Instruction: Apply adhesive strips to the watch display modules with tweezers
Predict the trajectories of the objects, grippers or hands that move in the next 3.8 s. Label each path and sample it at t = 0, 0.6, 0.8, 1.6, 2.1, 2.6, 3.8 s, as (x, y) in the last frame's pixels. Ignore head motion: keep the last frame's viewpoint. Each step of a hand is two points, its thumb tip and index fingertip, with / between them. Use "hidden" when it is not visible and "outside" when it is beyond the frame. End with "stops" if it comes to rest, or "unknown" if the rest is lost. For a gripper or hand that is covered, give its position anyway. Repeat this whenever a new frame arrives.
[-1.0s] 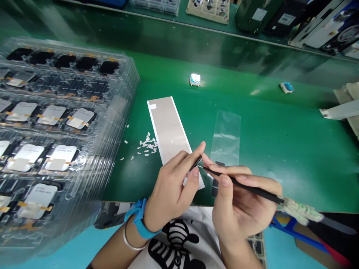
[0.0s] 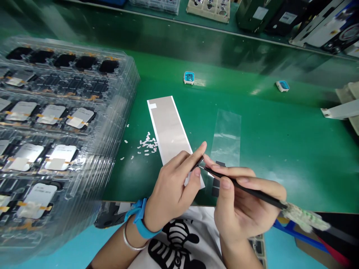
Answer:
black tweezers with taped grip: (274, 202) (271, 195) (271, 195) (265, 182) (264, 183) (263, 180) (272, 195)
right hand: (219, 178)/(243, 183) (222, 176)/(243, 180) (222, 176)/(243, 180) (228, 169)/(244, 172) (223, 170)/(240, 173) (225, 169)/(240, 172) (220, 176)/(239, 178)

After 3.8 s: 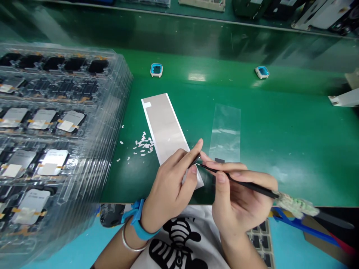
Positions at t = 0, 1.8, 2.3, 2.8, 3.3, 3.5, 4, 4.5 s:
black tweezers with taped grip: (270, 194) hidden hidden hidden (169, 178) (164, 180) (161, 138) (172, 140)
watch display module: (194, 161) hidden hidden (35, 83) stops
watch display module: (9, 59) hidden hidden (84, 221) (149, 160) (146, 161) (158, 175) (147, 163)
left hand: (194, 165)/(203, 141) (32, 71)/(29, 64) (18, 49)/(5, 44) (82, 200)/(88, 184) (151, 160)/(155, 160) (150, 160)/(153, 159) (163, 176)/(163, 180) (146, 164)/(148, 165)

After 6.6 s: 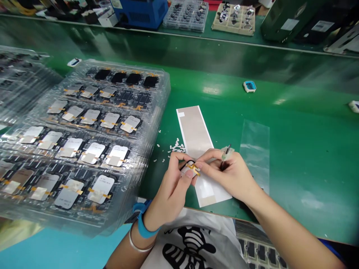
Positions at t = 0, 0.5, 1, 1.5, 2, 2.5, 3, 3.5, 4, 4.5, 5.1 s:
black tweezers with taped grip: (224, 163) (225, 166) (266, 154) (263, 202) (298, 197) (279, 198) (275, 194) (275, 193) (275, 193) (336, 192) (315, 188)
watch display module: (189, 170) (190, 170) (195, 180) (200, 177) (205, 174) (206, 173) (207, 174) (207, 175) (204, 174) (230, 193) (231, 187)
beige adhesive patch: hidden hidden (210, 200) (215, 201) (235, 181) (216, 175) (213, 176) (213, 177) (210, 176) hidden hidden
left hand: (190, 166)/(191, 166) (192, 166)/(192, 166) (197, 183)/(199, 181) (200, 225)/(205, 226) (207, 172)/(208, 171) (205, 169)/(208, 167) (205, 169)/(210, 170) (205, 168)/(210, 170) (208, 169)/(203, 172) (234, 193)/(236, 195) (252, 197)/(256, 195)
right hand: (195, 164)/(195, 168) (196, 164)/(198, 171) (242, 160)/(227, 172) (231, 198)/(230, 198) (266, 183)/(273, 187) (248, 183)/(257, 187) (245, 180)/(253, 184) (245, 180)/(254, 182) (243, 181)/(250, 183) (282, 178)/(298, 182) (277, 178)/(283, 181)

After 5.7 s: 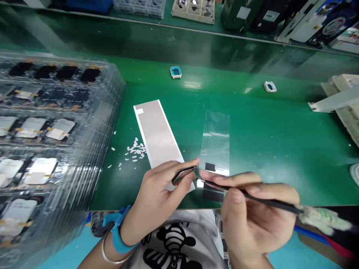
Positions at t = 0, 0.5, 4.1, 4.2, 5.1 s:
black tweezers with taped grip: (280, 205) (228, 201) hidden (214, 175) (153, 181)
watch display module: (184, 174) (164, 168) (52, 95) stops
watch display module: (20, 69) (20, 69) (23, 106) (46, 218) (112, 174)
small black adhesive strip: (199, 179) (159, 171) hidden hidden hidden
left hand: (190, 175)/(201, 162) (171, 170)/(176, 139) (20, 117)/(32, 119) (90, 195)/(94, 196) (136, 164)/(142, 167)
right hand: (233, 188)/(257, 192) (187, 179)/(201, 185) unknown

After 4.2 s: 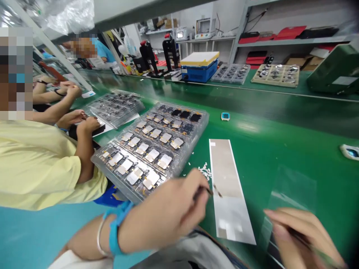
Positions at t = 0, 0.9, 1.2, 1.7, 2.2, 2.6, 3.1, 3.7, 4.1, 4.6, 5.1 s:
black tweezers with taped grip: (300, 238) (226, 206) (188, 124) (177, 118) (178, 117) (176, 124) (175, 129) (175, 126) (200, 113) (213, 198) (217, 180)
watch display module: (177, 124) (177, 124) (177, 124) (177, 123) (177, 122) (172, 116) (170, 117) (173, 117) (177, 125) stops
watch display module: (203, 191) (205, 184) (198, 178) (197, 181) (199, 182) (200, 184) (200, 184) (199, 184) (197, 180) (196, 176) (197, 176)
left hand: (206, 190)/(207, 192) (212, 184)/(214, 188) (203, 176)/(205, 183) (203, 176)/(206, 184) (205, 178)/(207, 185) (205, 179)/(208, 185) (205, 180)/(208, 186) (205, 180)/(208, 186) (201, 174)/(203, 180) stops
right hand: (270, 223)/(263, 213) (221, 182)/(217, 184) (181, 129)/(185, 126) (177, 129)/(178, 118) (177, 129)/(182, 122) (179, 120)/(174, 109) (179, 120)/(172, 110) (179, 121)/(175, 110) (192, 119)/(194, 114) (210, 179)/(205, 175) (207, 171)/(206, 174)

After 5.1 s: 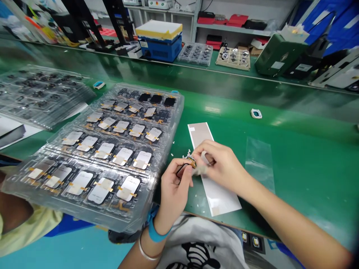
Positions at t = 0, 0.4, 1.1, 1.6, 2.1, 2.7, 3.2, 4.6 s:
black tweezers with taped grip: (206, 164) (217, 155) (252, 186) (252, 188) (266, 198) (271, 206) (286, 207) (337, 213)
watch display module: (186, 166) (190, 174) (211, 184) (214, 185) (212, 196) (210, 192) (224, 191) (250, 199)
beige adhesive patch: (216, 211) (216, 211) (216, 211) (216, 211) (218, 212) (222, 214) (224, 193) (247, 202)
left hand: (193, 164)/(192, 167) (192, 168)/(189, 169) (211, 182)/(210, 179) (216, 184)/(213, 180) (212, 197)/(212, 196) (212, 193)/(211, 193) (221, 184)/(221, 184) (252, 191)/(256, 209)
right hand: (195, 157)/(194, 161) (193, 164)/(196, 173) (218, 180)/(218, 184) (220, 181)/(219, 186) (250, 197)/(241, 206) (248, 203)/(250, 206) (260, 194)/(267, 198) (292, 198)/(302, 202)

